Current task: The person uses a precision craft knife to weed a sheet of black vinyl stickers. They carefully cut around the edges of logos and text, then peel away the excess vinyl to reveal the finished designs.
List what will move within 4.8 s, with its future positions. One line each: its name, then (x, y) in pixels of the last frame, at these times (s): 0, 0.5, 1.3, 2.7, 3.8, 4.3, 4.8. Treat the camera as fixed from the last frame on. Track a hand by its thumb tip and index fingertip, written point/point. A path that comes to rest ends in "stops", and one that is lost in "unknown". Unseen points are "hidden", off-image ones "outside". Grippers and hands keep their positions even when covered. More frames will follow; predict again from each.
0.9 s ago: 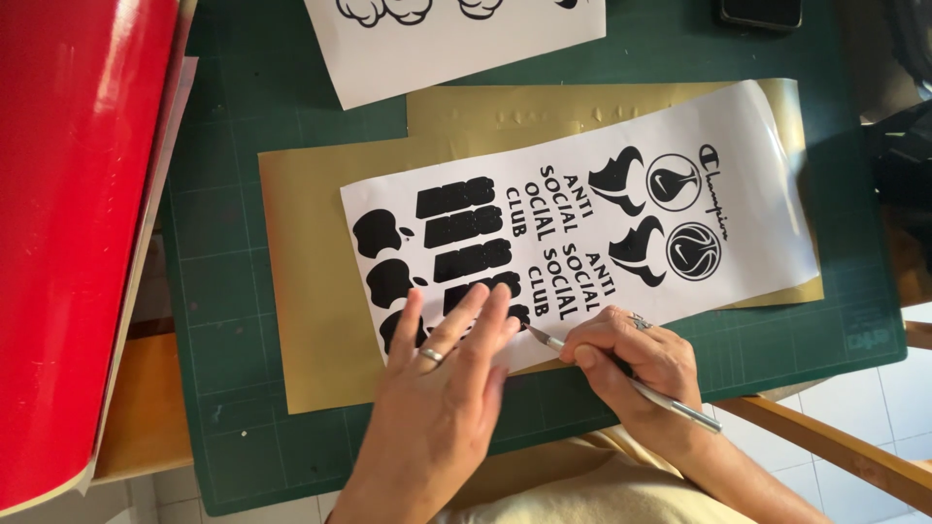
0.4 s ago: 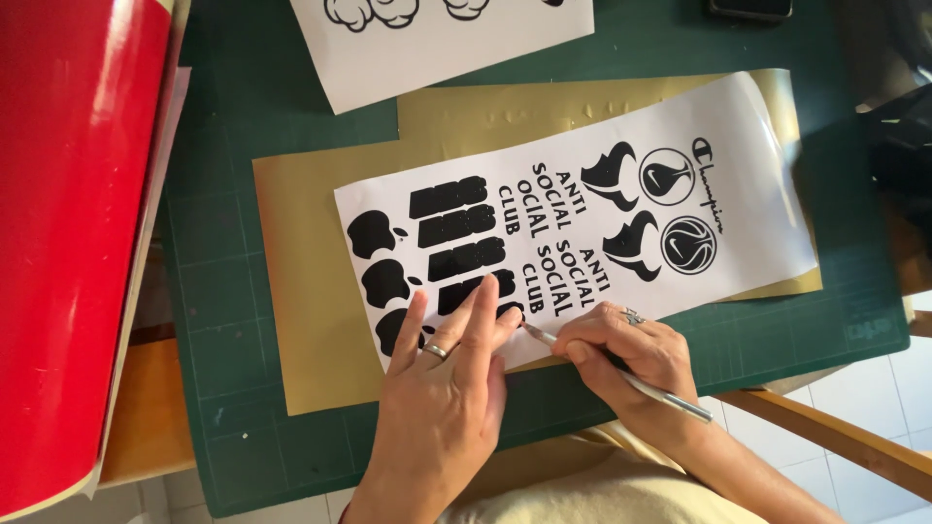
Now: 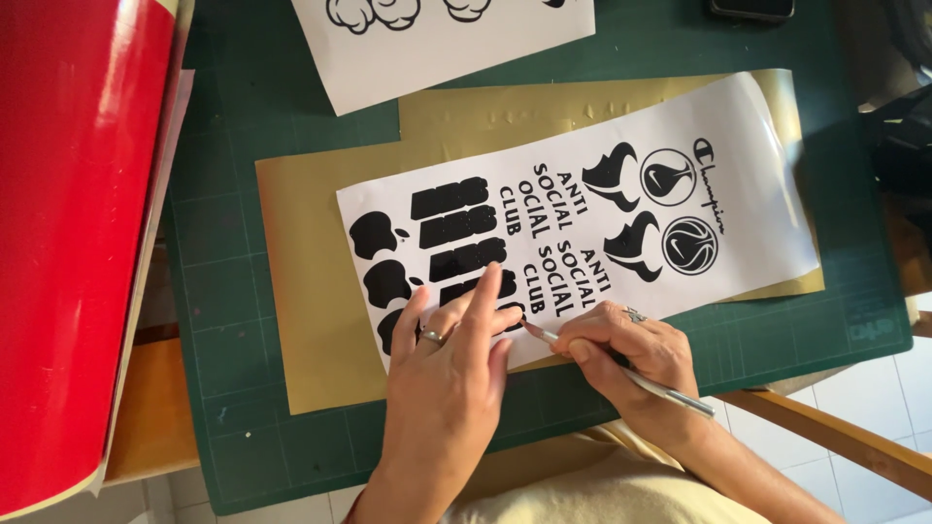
silver craft knife: (622, 371) (623, 374) (622, 377) (698, 405) (626, 427) (675, 451) (607, 505)
black vinyl scrap: (513, 314) (518, 313) (495, 323) (506, 318) (567, 350) (611, 381) (519, 428)
left hand: (501, 335)/(494, 272) (507, 309)/(506, 260) (485, 302)/(482, 256) (507, 359)/(504, 300) (518, 424)/(566, 322) (575, 471)/(592, 351) (522, 396)/(539, 345)
right hand: (574, 342)/(562, 346) (575, 343)/(563, 349) (577, 346)/(564, 355) (694, 371)/(621, 351) (577, 353)/(576, 325) (611, 378)/(609, 359) outside/(526, 410)

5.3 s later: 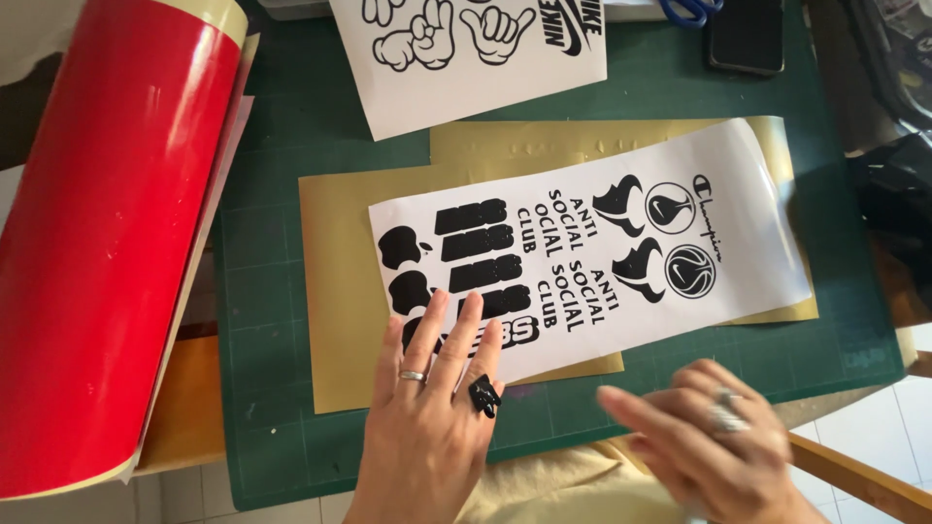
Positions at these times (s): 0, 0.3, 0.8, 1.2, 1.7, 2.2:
silver craft knife: (677, 472) (719, 453) (702, 437) stops
white sheet with black Apple, Champion and text stickers: (588, 255) (593, 260) (584, 271) (585, 268) (587, 277) (592, 282)
black vinyl scrap: (485, 396) (526, 408) (518, 412) (522, 413) (527, 416) (533, 420)
left hand: (506, 378)/(501, 326) (535, 386)/(540, 341) (533, 393)/(518, 356) (530, 389)/(524, 355) (517, 386)/(531, 356) (520, 384)/(535, 360)
right hand: (628, 436)/(612, 394) (760, 487)/(652, 404) (745, 464)/(643, 412) (741, 473)/(647, 419) (732, 474)/(647, 427) (725, 466)/(646, 422)

